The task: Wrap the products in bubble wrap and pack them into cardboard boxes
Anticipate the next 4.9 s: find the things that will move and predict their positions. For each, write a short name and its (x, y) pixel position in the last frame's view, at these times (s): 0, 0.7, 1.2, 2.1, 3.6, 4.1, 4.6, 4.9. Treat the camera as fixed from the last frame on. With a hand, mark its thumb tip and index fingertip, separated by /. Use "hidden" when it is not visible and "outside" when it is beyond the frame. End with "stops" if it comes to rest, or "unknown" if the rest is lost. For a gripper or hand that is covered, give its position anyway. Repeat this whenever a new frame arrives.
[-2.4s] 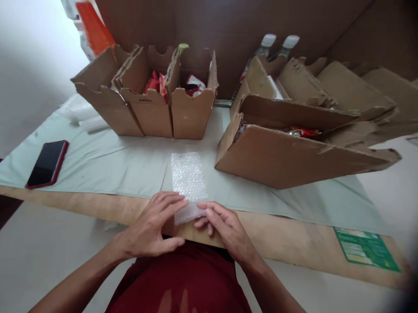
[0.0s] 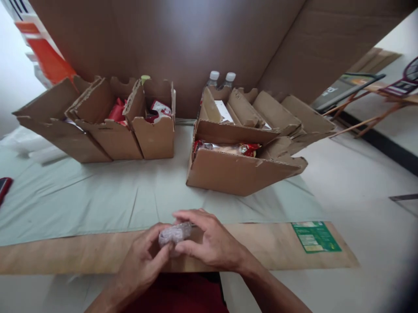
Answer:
clear bubble wrap sheet: (175, 234) (226, 195) (255, 174) hidden hidden hidden (187, 153) hidden
cardboard box with biscuit packet: (236, 162) (240, 166) (242, 166) (235, 164) (212, 187) (220, 168) (199, 139) (195, 122)
left hand: (168, 239)/(173, 234) (202, 180)/(214, 181) (200, 179)/(212, 181) (207, 194)/(191, 159) (171, 190)/(147, 166) (213, 212)/(191, 173) (183, 177)/(182, 166) (179, 156)/(178, 164)

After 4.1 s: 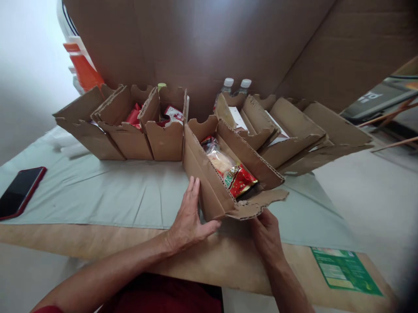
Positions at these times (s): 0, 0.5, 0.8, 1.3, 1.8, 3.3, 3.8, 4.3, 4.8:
cardboard box with biscuit packet: (225, 174) (207, 147) (205, 131) (205, 109) stops
cardboard box with maroon item and white packet: (167, 127) (167, 127) (167, 127) (167, 127) (158, 126) (221, 158) (208, 160) stops
clear bubble wrap sheet: (74, 150) (74, 150) (74, 150) (74, 150) (74, 150) (74, 150) (73, 146) (94, 192) (175, 223)
left hand: (217, 220)/(197, 177) (190, 181)/(189, 170) (188, 160)/(186, 168) (173, 232)/(184, 212) (150, 214)/(154, 205) (156, 229)/(165, 204) (78, 146)/(76, 143) (88, 201)/(85, 202) (167, 234)/(166, 210)
right hand: (244, 203)/(240, 207) (223, 184)/(221, 185) (220, 188)/(216, 187) (204, 180)/(198, 175) (171, 138)/(168, 137) (226, 195)/(230, 193) (231, 193)/(234, 192) (228, 191)/(229, 189) (192, 227)/(190, 219)

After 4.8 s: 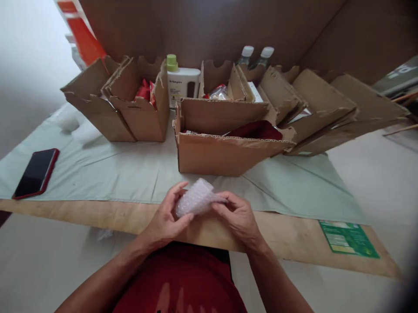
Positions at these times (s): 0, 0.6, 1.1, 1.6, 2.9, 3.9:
clear bubble wrap sheet: (196, 199) (200, 204) (186, 210) (201, 198) (200, 194) (203, 197)
left hand: (188, 209)/(187, 187) (197, 224)/(204, 215) (154, 211)/(161, 199) (170, 191)/(177, 180) (162, 204)/(177, 199) (169, 193)/(169, 196)
right hand: (213, 202)/(210, 195) (215, 215)/(206, 216) (222, 216)/(212, 216) (235, 216)/(229, 206) (240, 212)/(231, 206) (230, 190)/(229, 190)

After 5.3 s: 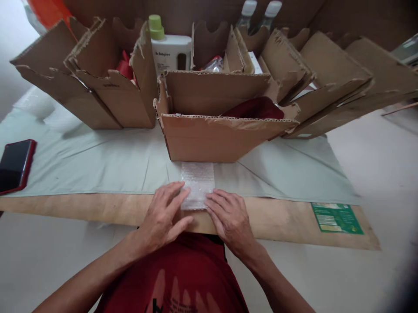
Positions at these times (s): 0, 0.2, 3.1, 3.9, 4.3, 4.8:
cardboard box with maroon item and white packet: (219, 120) (219, 120) (220, 119) (232, 96) (226, 130) (164, 147)
clear bubble wrap sheet: (197, 185) (196, 186) hidden hidden hidden (163, 161)
left hand: (187, 206)/(190, 186) (181, 198)/(191, 192) (182, 149)/(167, 116) (116, 179)/(130, 99) (140, 166)/(146, 125) (117, 160)/(103, 139)
right hand: (210, 206)/(203, 203) (210, 195)/(206, 192) (252, 147)/(253, 136) (300, 169)/(280, 144) (270, 189)/(264, 158) (224, 176)/(232, 150)

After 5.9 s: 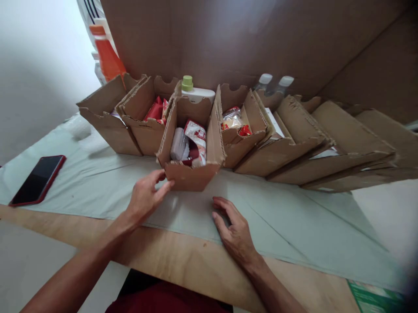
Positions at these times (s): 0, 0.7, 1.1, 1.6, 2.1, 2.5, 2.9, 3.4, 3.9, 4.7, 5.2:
cardboard box with maroon item and white packet: (191, 148) (189, 116) stops
clear bubble wrap sheet: (179, 145) (183, 114) stops
cardboard box with red snack bags: (150, 117) (150, 117) (150, 117) (131, 132) (178, 214) (206, 188) (234, 169) (219, 172) stops
clear bubble wrap sheet: (95, 143) (95, 143) (95, 143) (95, 143) (95, 143) (95, 143) (95, 143) (92, 137) (120, 201) (172, 224) (177, 221)
left hand: (172, 180)/(169, 180) (186, 168)/(187, 162) (157, 238)/(166, 230) (134, 228)/(140, 218) (137, 226)/(122, 195) (158, 216)/(150, 186) (170, 219)/(173, 190) (92, 147)/(86, 136) (131, 221)/(133, 221) (164, 231)/(170, 211) (157, 225)/(164, 228)
right hand: (215, 211)/(211, 202) (214, 214)/(208, 210) (192, 175)/(185, 159) (154, 143)/(148, 146) (283, 237)/(286, 198) (229, 234)/(236, 216) (238, 217)/(244, 203) (237, 212)/(241, 207) (247, 220)/(249, 208) (202, 236)/(195, 229) (204, 232)/(195, 228)

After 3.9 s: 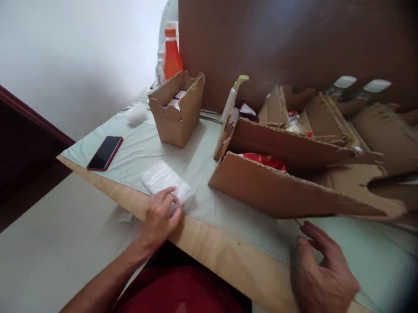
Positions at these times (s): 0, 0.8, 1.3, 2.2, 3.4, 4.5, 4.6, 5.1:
clear bubble wrap sheet: (168, 184) (211, 217) (219, 215) (229, 250) (227, 248) (233, 236) (231, 235) (227, 254)
left hand: (176, 205)/(178, 205) (203, 222)/(212, 205) (202, 214)/(210, 218) (211, 292)/(210, 287) (214, 283)/(230, 245) (202, 210)/(206, 196) (203, 211)/(201, 196) (203, 208)/(209, 200)
right hand: (300, 236)/(300, 224) (241, 238)/(233, 229) (246, 234)/(236, 228) (259, 247)/(239, 236) (258, 297)/(258, 265) (265, 248)/(271, 232) (264, 246)/(270, 230) (260, 286)/(255, 254)

